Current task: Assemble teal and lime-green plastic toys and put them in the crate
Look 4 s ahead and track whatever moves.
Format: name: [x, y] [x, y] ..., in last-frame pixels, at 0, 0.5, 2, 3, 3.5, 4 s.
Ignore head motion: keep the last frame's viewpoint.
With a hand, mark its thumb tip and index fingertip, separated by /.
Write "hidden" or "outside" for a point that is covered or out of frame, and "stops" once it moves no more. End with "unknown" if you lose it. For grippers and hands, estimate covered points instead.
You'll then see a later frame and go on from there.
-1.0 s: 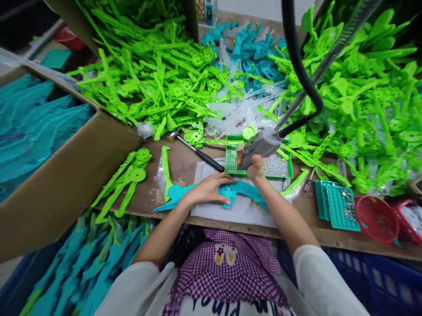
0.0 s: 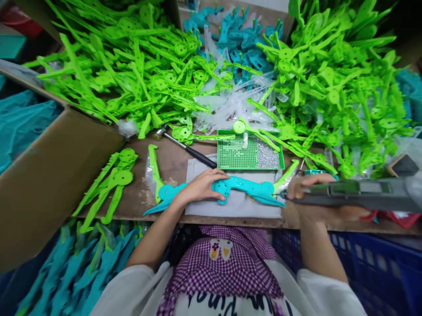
grey electric screwdriver: [363, 194] [353, 212] [244, 115] [206, 140] [212, 142] [197, 140]
teal and lime-green toy bow: [223, 187] [226, 189] [242, 193] [249, 193] [237, 194] [227, 193]
left hand: [225, 201]/[231, 178] [226, 200]/[231, 178] [272, 149]/[272, 128] [251, 167]/[244, 146] [246, 167]/[239, 153] [226, 166]/[221, 151]
right hand: [364, 210]/[300, 181] [340, 225]/[301, 198] [292, 201]/[290, 207] [410, 197]/[407, 197] [255, 185]/[253, 181] [250, 184]/[247, 178]

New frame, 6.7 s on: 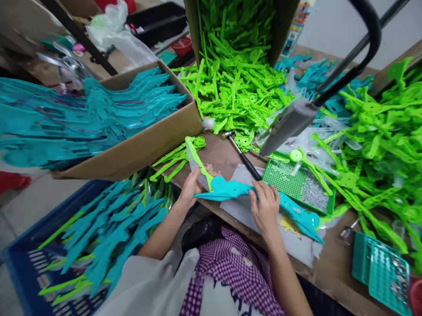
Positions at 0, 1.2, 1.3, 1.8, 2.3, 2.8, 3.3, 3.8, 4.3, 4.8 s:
teal and lime-green toy bow: [262, 196] [262, 203] [261, 203] [264, 200] [271, 200] [274, 201] [291, 206] [295, 211] [268, 209] [253, 206]
small black-handled hammer: [243, 156] [243, 156] [243, 156] [243, 156] [243, 156] [243, 156] [243, 156] [243, 156] [243, 156] [243, 146]
left hand: [201, 166]/[208, 170] [198, 167]/[205, 162] [199, 166]/[205, 161] [206, 165]/[208, 159] [209, 161]/[209, 155] [200, 159]/[201, 153] [203, 165]/[196, 153] [278, 212]/[284, 192] [249, 214]/[265, 204] [245, 214]/[252, 208]
right hand: [251, 189]/[251, 180] [247, 203]/[247, 190] [246, 202]/[246, 190] [248, 199]/[249, 187] [268, 203]/[271, 187] [332, 242]/[346, 240] [364, 252]/[367, 252] [359, 249]/[362, 249] [324, 251]/[312, 256] [238, 166]/[240, 157]

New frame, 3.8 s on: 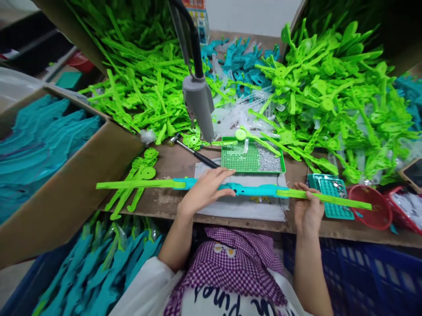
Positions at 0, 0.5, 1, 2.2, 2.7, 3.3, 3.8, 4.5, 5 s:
teal and lime-green toy bow: [236, 190] [227, 196] [218, 199] [220, 200] [219, 195] [219, 194] [219, 193] [229, 198] [228, 197]
small black-handled hammer: [195, 154] [195, 154] [187, 149] hidden [281, 221] [307, 227] [303, 226] [218, 221] [196, 208]
left hand: [233, 195]/[234, 175] [221, 207]/[230, 192] [218, 209]/[222, 200] [250, 204]/[254, 183] [252, 201]/[261, 184] [253, 201]/[262, 184] [253, 200]/[261, 183] [168, 213]/[166, 204] [141, 217]/[141, 216]
right hand: [305, 192]/[308, 190] [285, 207]/[281, 215] [191, 169]/[191, 160] unknown

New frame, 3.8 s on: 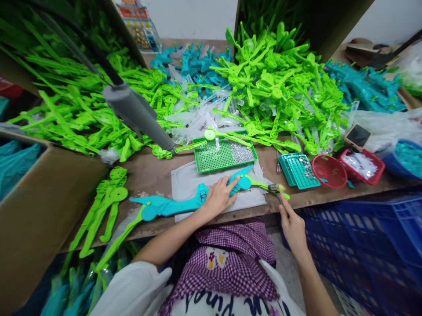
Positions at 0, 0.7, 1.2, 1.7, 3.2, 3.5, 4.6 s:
teal and lime-green toy bow: [201, 197] [209, 198] [210, 198] [207, 197] [204, 184] [203, 183] [211, 172]
small black-handled hammer: [282, 205] [200, 225] [176, 219] [162, 228] [145, 200] stops
left hand: [235, 194]/[239, 177] [147, 231]/[144, 222] [119, 245]/[120, 245] [120, 243]/[119, 245] unknown
right hand: [282, 210]/[282, 198] [202, 224]/[190, 212] [177, 221]/[162, 212] [152, 234]/[133, 229] [223, 186]/[217, 170] [227, 182]/[221, 168] [268, 172]/[260, 173]

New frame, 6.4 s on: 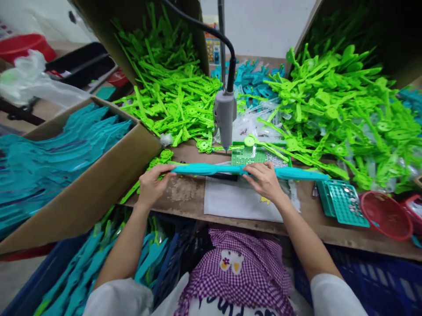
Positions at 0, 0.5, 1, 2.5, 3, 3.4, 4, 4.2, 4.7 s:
teal and lime-green toy bow: [244, 170] [247, 176] [246, 183] [185, 239] outside [109, 303] hidden hidden hidden
left hand: [175, 173]/[175, 168] [176, 179]/[174, 173] [225, 196]/[228, 183] [156, 250]/[156, 246] outside [97, 306]/[91, 301] [83, 241]/[71, 229] [32, 193]/[40, 186] [11, 222]/[4, 198]
right hand: [245, 176]/[243, 171] [246, 181]/[243, 176] [247, 204]/[240, 198] [274, 214]/[279, 197] [213, 242]/[216, 221] [205, 252]/[213, 231] [223, 253]/[221, 242] [226, 246]/[224, 238] [236, 227]/[233, 224]

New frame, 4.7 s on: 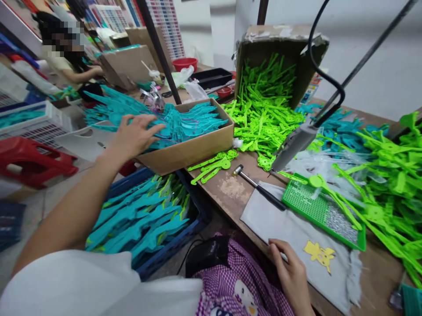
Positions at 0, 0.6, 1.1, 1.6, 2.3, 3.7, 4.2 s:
teal bow half-shell: [142, 125] [167, 66] [319, 163] [386, 234] [366, 211] [375, 218] [370, 214]
left hand: [164, 143]/[162, 130] [171, 112]/[158, 98] [289, 212]/[283, 191] [321, 264]/[330, 219] [348, 258]/[339, 240] [353, 263]/[336, 240] [350, 261]/[339, 241]
right hand: [273, 249]/[268, 244] [272, 242]/[268, 238] [293, 241]/[296, 226] [379, 248]/[366, 240] outside outside outside

